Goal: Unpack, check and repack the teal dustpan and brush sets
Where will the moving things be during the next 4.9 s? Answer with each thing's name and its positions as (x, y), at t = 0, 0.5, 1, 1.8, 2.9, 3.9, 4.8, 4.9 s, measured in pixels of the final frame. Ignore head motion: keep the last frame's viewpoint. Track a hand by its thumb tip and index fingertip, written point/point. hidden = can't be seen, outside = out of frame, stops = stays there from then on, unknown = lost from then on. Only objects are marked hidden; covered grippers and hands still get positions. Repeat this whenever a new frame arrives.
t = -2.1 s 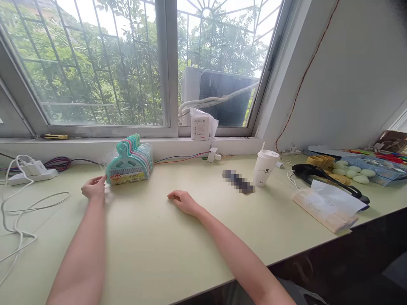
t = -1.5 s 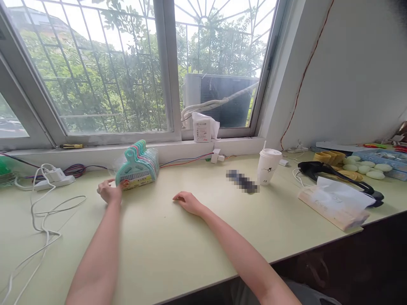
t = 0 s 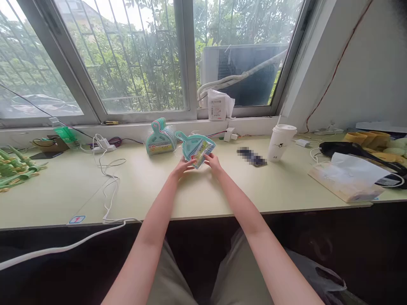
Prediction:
teal dustpan: (196, 149) (195, 156) (203, 154) (191, 158) (200, 168) (204, 175) (212, 171) (213, 171)
teal hand brush: (195, 148) (194, 155) (202, 153) (190, 158) (231, 169) (216, 170) stops
colorful label card: (202, 154) (200, 158) (208, 156) (229, 149) (250, 156) stops
clear plastic bag: (195, 149) (189, 156) (164, 160) (156, 166) stops
left hand: (196, 159)/(193, 154) (178, 155)/(180, 157) (165, 150)/(162, 149) (178, 152)/(181, 154) (186, 161)/(188, 165) (198, 165)/(195, 172) (194, 168)/(199, 170) (194, 168)/(199, 170)
right hand: (204, 153)/(204, 154) (203, 158)/(205, 153) (211, 156)/(213, 151) (226, 150)/(221, 151) (223, 160)/(225, 159) (207, 163)/(209, 162) (203, 169)/(204, 168) (203, 169)/(204, 168)

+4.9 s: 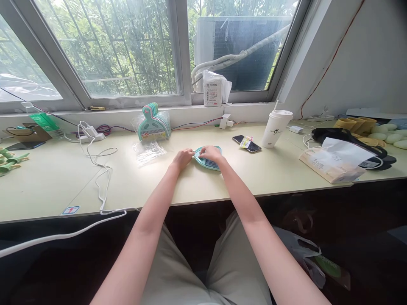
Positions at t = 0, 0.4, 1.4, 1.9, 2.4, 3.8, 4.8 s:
teal dustpan: (209, 158) (204, 152) (178, 146) (177, 146) (177, 146) (189, 140) (195, 144)
teal hand brush: (209, 158) (203, 151) (177, 145) (177, 145) (177, 145) (187, 139) (193, 143)
colorful label card: (245, 142) (245, 142) (200, 153) (198, 152) (207, 154) (195, 145) (199, 147)
left hand: (189, 156)/(194, 158) (196, 146)/(195, 140) (174, 147)/(173, 143) (173, 147)/(172, 144) (173, 146)/(172, 143) (188, 147)/(186, 138) (172, 153)/(169, 151)
right hand: (199, 157)/(200, 156) (198, 143)/(199, 143) (212, 150)/(208, 151) (208, 152)/(203, 152) (208, 151)/(204, 149) (198, 140)/(200, 137) (201, 147)/(204, 143)

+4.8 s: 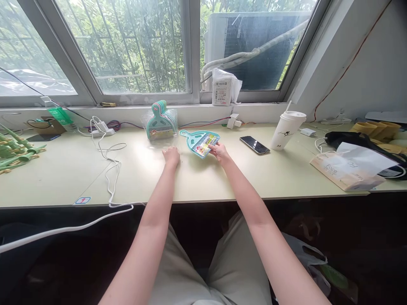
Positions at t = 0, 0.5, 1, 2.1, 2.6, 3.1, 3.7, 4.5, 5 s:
teal dustpan: (202, 142) (201, 147) (204, 139) (202, 132) (204, 130) (209, 131) (207, 131) (191, 138) (190, 138)
teal hand brush: (200, 141) (200, 146) (202, 137) (201, 130) (203, 129) (208, 129) (206, 130) (189, 137) (189, 137)
colorful label card: (206, 146) (207, 149) (207, 143) (207, 138) (210, 138) (213, 137) (213, 137) (200, 137) (201, 137)
clear plastic bag: (160, 146) (167, 138) (190, 130) (194, 127) (199, 129) (204, 131) (204, 131) (189, 137) (189, 137)
left hand: (179, 150)/(175, 148) (176, 150)/(173, 138) (190, 147)/(195, 138) (195, 139)/(202, 140) (202, 143)/(209, 144) unknown
right hand: (208, 145)/(210, 142) (209, 148)/(210, 144) (209, 142)/(212, 139) (207, 138)/(211, 137) (208, 137)/(211, 137) (212, 136)/(215, 136) (209, 139)/(213, 139) (197, 144)/(200, 142) (199, 145)/(200, 141)

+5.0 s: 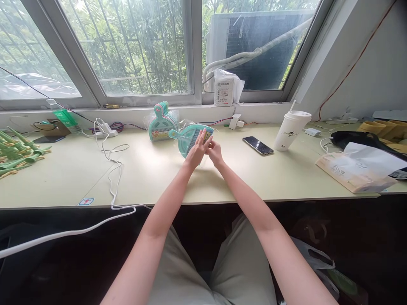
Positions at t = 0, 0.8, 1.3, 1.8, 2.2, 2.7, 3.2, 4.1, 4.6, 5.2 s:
teal dustpan: (192, 139) (212, 131) (193, 139) (199, 145) (206, 145) (211, 136) (203, 126) (204, 118) stops
teal hand brush: (191, 138) (211, 129) (192, 137) (198, 143) (205, 143) (211, 135) (203, 125) (204, 117) stops
colorful label card: (203, 138) (216, 139) (198, 144) (201, 151) (207, 151) (211, 144) (203, 133) (204, 125) stops
clear plastic bag: (191, 138) (212, 132) (190, 139) (197, 145) (205, 145) (211, 136) (203, 126) (204, 118) stops
left hand: (203, 147)/(212, 137) (208, 142)/(210, 140) (189, 145)/(190, 142) (195, 150)/(195, 148) (200, 146)/(200, 146) (201, 146)/(192, 134) (190, 134)/(193, 135) (194, 123)/(190, 121) (194, 134)/(196, 134) (160, 149)/(155, 143)
right hand: (201, 146)/(202, 142) (215, 139)/(218, 138) (217, 142)/(216, 143) (214, 143)/(213, 144) (216, 147)/(218, 143) (222, 145)/(225, 141) (215, 135)/(216, 131) (214, 120)/(220, 120) (211, 131)/(210, 136) (207, 146)/(208, 151)

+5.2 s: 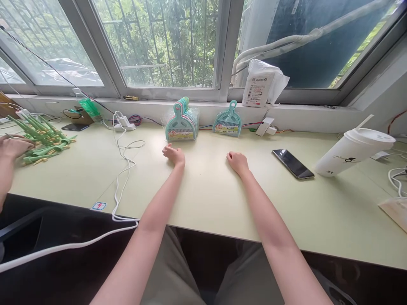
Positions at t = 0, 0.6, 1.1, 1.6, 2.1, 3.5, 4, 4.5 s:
teal dustpan: (180, 127) (188, 130) (221, 147) (224, 146) (227, 151) (225, 149) (217, 155) (234, 166)
teal hand brush: (180, 125) (188, 128) (220, 145) (223, 145) (226, 151) (224, 148) (217, 154) (231, 163)
colorful label card: (181, 136) (189, 138) (224, 154) (229, 154) (232, 157) (231, 156) (269, 154) (279, 160)
clear plastic bag: (180, 127) (188, 130) (220, 147) (224, 145) (221, 150) (163, 153) stops
left hand: (177, 151)/(172, 144) (179, 137)/(174, 135) (215, 153)/(212, 146) (218, 157)/(220, 148) (211, 147)/(213, 150) (217, 147)/(218, 148) (206, 144)/(211, 149) (224, 152)/(227, 157)
right hand: (229, 155)/(228, 160) (226, 156)/(226, 161) (224, 156)/(225, 163) (234, 154)/(235, 156) (234, 155)/(239, 152) (236, 155)/(239, 151) (262, 152)/(257, 150) (233, 152)/(232, 154)

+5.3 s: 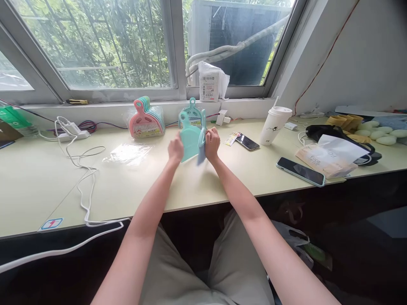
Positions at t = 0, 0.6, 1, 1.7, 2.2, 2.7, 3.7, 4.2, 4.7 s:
teal dustpan: (189, 143) (180, 151) (180, 151) (205, 153) (203, 154) (203, 153) (176, 143) (167, 144) (168, 144)
teal hand brush: (202, 142) (213, 153) (215, 155) (203, 153) (203, 154) (203, 153) (175, 142) (167, 143) (167, 143)
colorful label card: (232, 139) (232, 139) (232, 139) (232, 139) (232, 139) (232, 139) (222, 138) (202, 146) (198, 152)
left hand: (178, 137)/(178, 133) (162, 139)/(159, 138) (164, 148)/(163, 150) (187, 152)/(189, 146) (182, 153)/(190, 152) (183, 155)/(190, 156) (171, 144)/(166, 140) (163, 143)/(161, 139) (163, 144)/(161, 139)
right hand: (210, 131)/(203, 134) (211, 142)/(212, 144) (208, 148)/(214, 147) (196, 151)/(197, 150) (195, 152)/(194, 151) (196, 154)/(194, 152) (215, 147)/(214, 144) (207, 149)/(201, 147) (199, 149)/(200, 146)

